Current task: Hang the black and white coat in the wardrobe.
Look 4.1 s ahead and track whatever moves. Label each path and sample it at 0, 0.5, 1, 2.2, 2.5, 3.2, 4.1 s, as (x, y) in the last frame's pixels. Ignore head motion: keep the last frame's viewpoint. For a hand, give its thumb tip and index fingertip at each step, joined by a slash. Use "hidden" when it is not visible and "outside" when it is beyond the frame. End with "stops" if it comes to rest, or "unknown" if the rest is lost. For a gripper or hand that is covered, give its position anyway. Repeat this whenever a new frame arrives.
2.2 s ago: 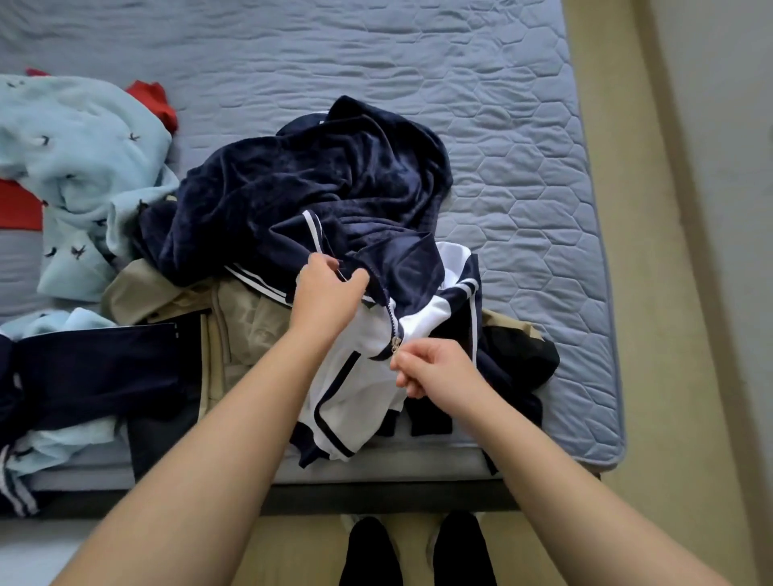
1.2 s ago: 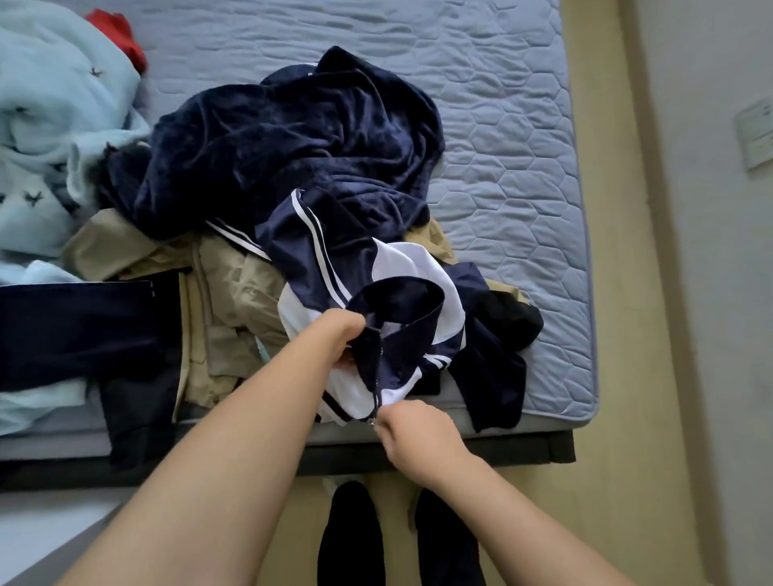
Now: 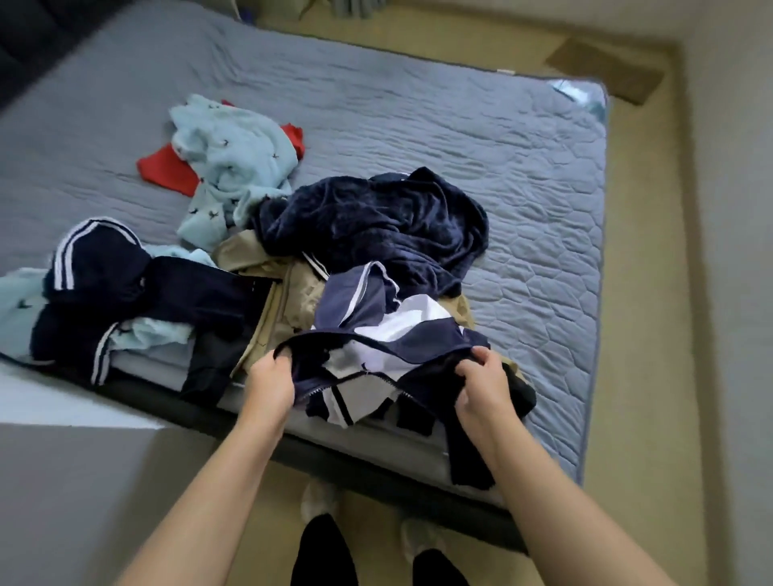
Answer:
black and white zip coat: (380, 350) outside hidden hidden hidden hidden hidden

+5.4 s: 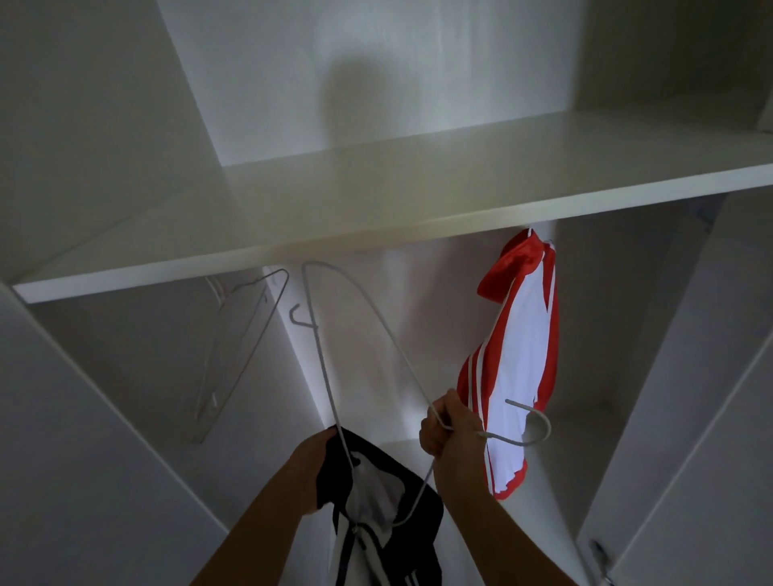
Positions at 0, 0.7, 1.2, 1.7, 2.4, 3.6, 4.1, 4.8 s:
black and white zip coat: (380, 514) (372, 484) (383, 481) (382, 478) (426, 483) (456, 435) (484, 398) (505, 338)
white wire hanger: (393, 393) (395, 415) (397, 431) (395, 422) (418, 376) (470, 315) (497, 299) (495, 233)
left hand: (337, 437)/(356, 451) (309, 373)/(315, 392) (306, 363)/(280, 387) (302, 341)/(275, 375) (378, 341)/(350, 367) (419, 318)/(415, 328) (447, 309)/(437, 316) (441, 238)/(445, 240)

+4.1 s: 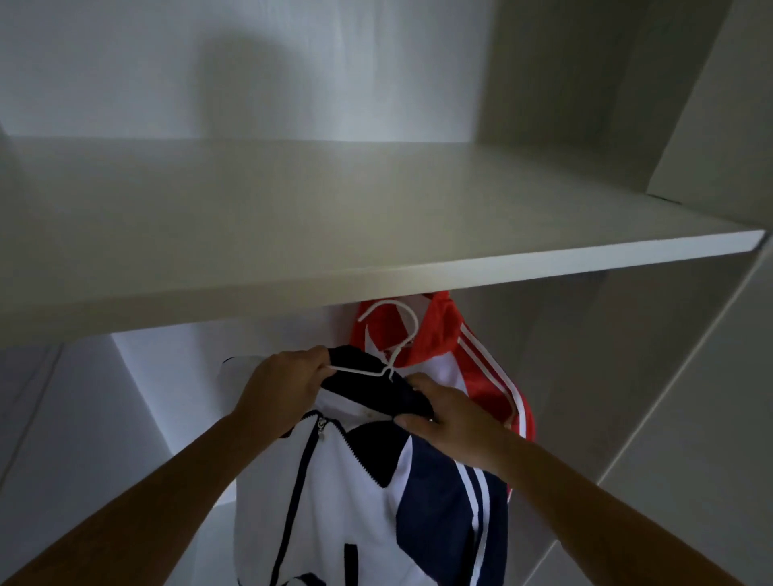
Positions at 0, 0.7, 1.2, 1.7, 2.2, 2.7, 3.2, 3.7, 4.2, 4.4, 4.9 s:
black and white zip coat: (368, 483) (399, 392) (389, 401) (386, 410) (396, 417) (414, 416) (412, 421) (413, 419) (405, 411) (395, 423) (402, 412)
white wire hanger: (386, 366) (390, 276) (387, 307) (396, 310) stops
left hand: (329, 363)/(318, 370) (329, 268)/(335, 270) (294, 296)/(287, 282) (326, 334)/(331, 327) (346, 356)/(344, 359) (289, 344)/(300, 345) (288, 343)/(295, 348) (296, 373)/(302, 371) (395, 418)/(380, 417) (373, 424)/(362, 431) (404, 331)/(389, 317)
right hand: (395, 413)/(395, 398) (405, 273)/(411, 294) (430, 308)/(416, 306) (367, 409)/(373, 399) (379, 400)/(380, 409) (417, 399)/(412, 395) (418, 400)/(421, 409) (416, 407)/(414, 415) (392, 409)/(389, 418) (394, 353)/(388, 356) (459, 376)/(449, 356)

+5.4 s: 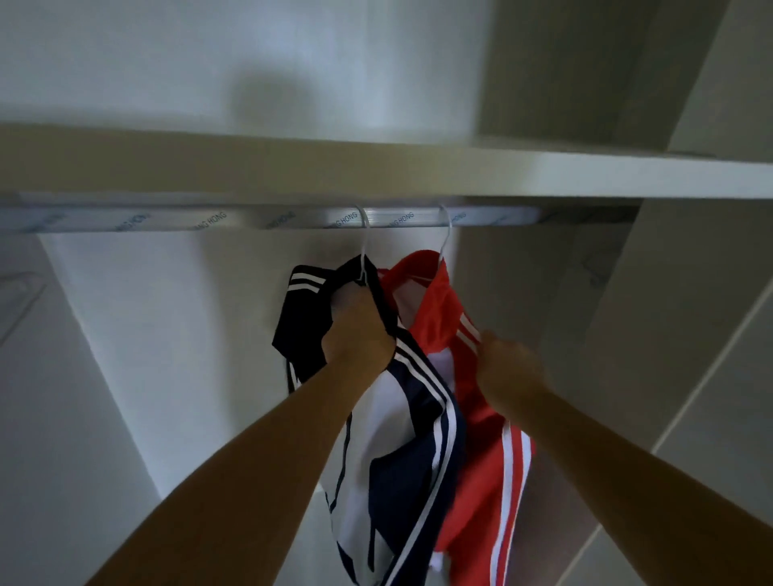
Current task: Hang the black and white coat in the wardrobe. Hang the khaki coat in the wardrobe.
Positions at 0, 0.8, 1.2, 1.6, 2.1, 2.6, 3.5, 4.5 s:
black and white zip coat: (380, 429) (380, 464) hidden hidden hidden hidden hidden hidden
white wire hanger: (364, 266) (376, 233) hidden hidden hidden hidden hidden hidden
red and white jacket: (477, 405) (472, 428) (472, 428) hidden hidden hidden hidden hidden
left hand: (381, 322)/(361, 292) (433, 397)/(404, 317) unknown
right hand: (487, 351)/(483, 347) (600, 496)/(608, 432) unknown

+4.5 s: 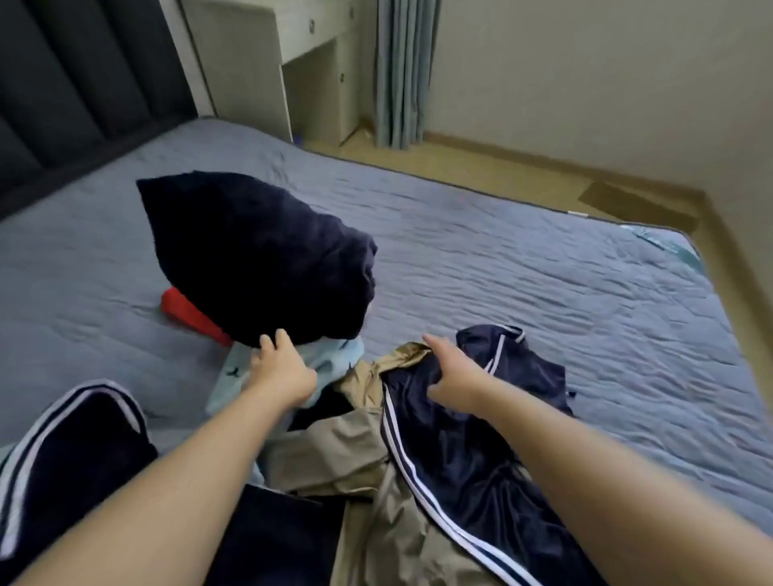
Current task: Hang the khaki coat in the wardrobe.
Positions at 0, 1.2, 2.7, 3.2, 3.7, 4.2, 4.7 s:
navy velvet garment: (266, 256) (293, 292) stops
navy trousers with white stripes: (477, 453) (427, 497) (237, 476) (194, 498) (183, 496) (172, 520) (172, 520)
khaki hooded coat: (386, 507) (386, 507) (386, 507) (386, 507) (465, 538) (572, 578) hidden
left hand: (302, 368)/(271, 325) (400, 441)/(446, 455) (341, 565)/(364, 508) (327, 530)/(338, 521) (303, 585)/(306, 550) (521, 515)/(537, 498) unknown
right hand: (432, 387)/(421, 329) (519, 503)/(508, 490) (410, 540)/(413, 518) (360, 573)/outside (458, 565)/(460, 571) (613, 492)/(637, 526) unknown

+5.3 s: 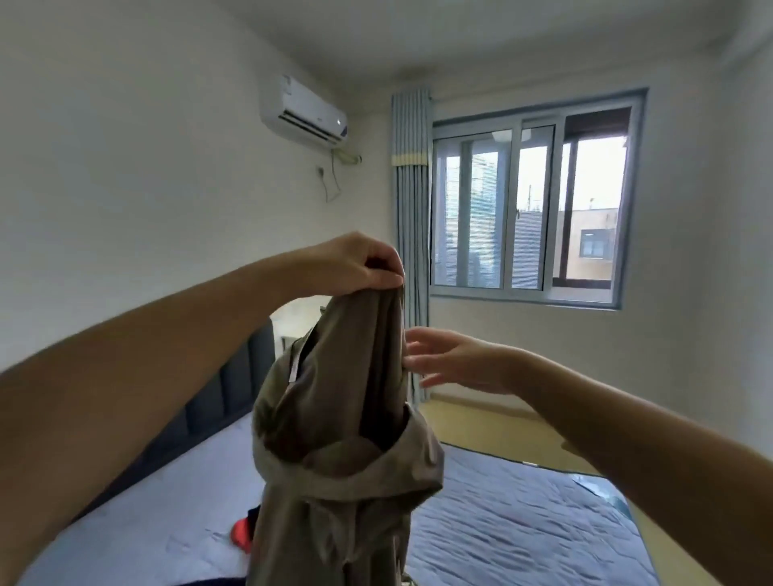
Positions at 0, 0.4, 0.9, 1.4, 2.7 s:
khaki hooded coat: (344, 447) (406, 387) (465, 414) (485, 420) (524, 410)
left hand: (399, 281)/(405, 285) (362, 268)/(346, 261) (350, 316)/(348, 318) (365, 294)/(360, 304) (551, 275)/(530, 286)
right hand: (401, 361)/(387, 352) (471, 253)/(475, 265) (595, 319)/(606, 321) (652, 287)/(664, 297) (580, 299)/(578, 310)

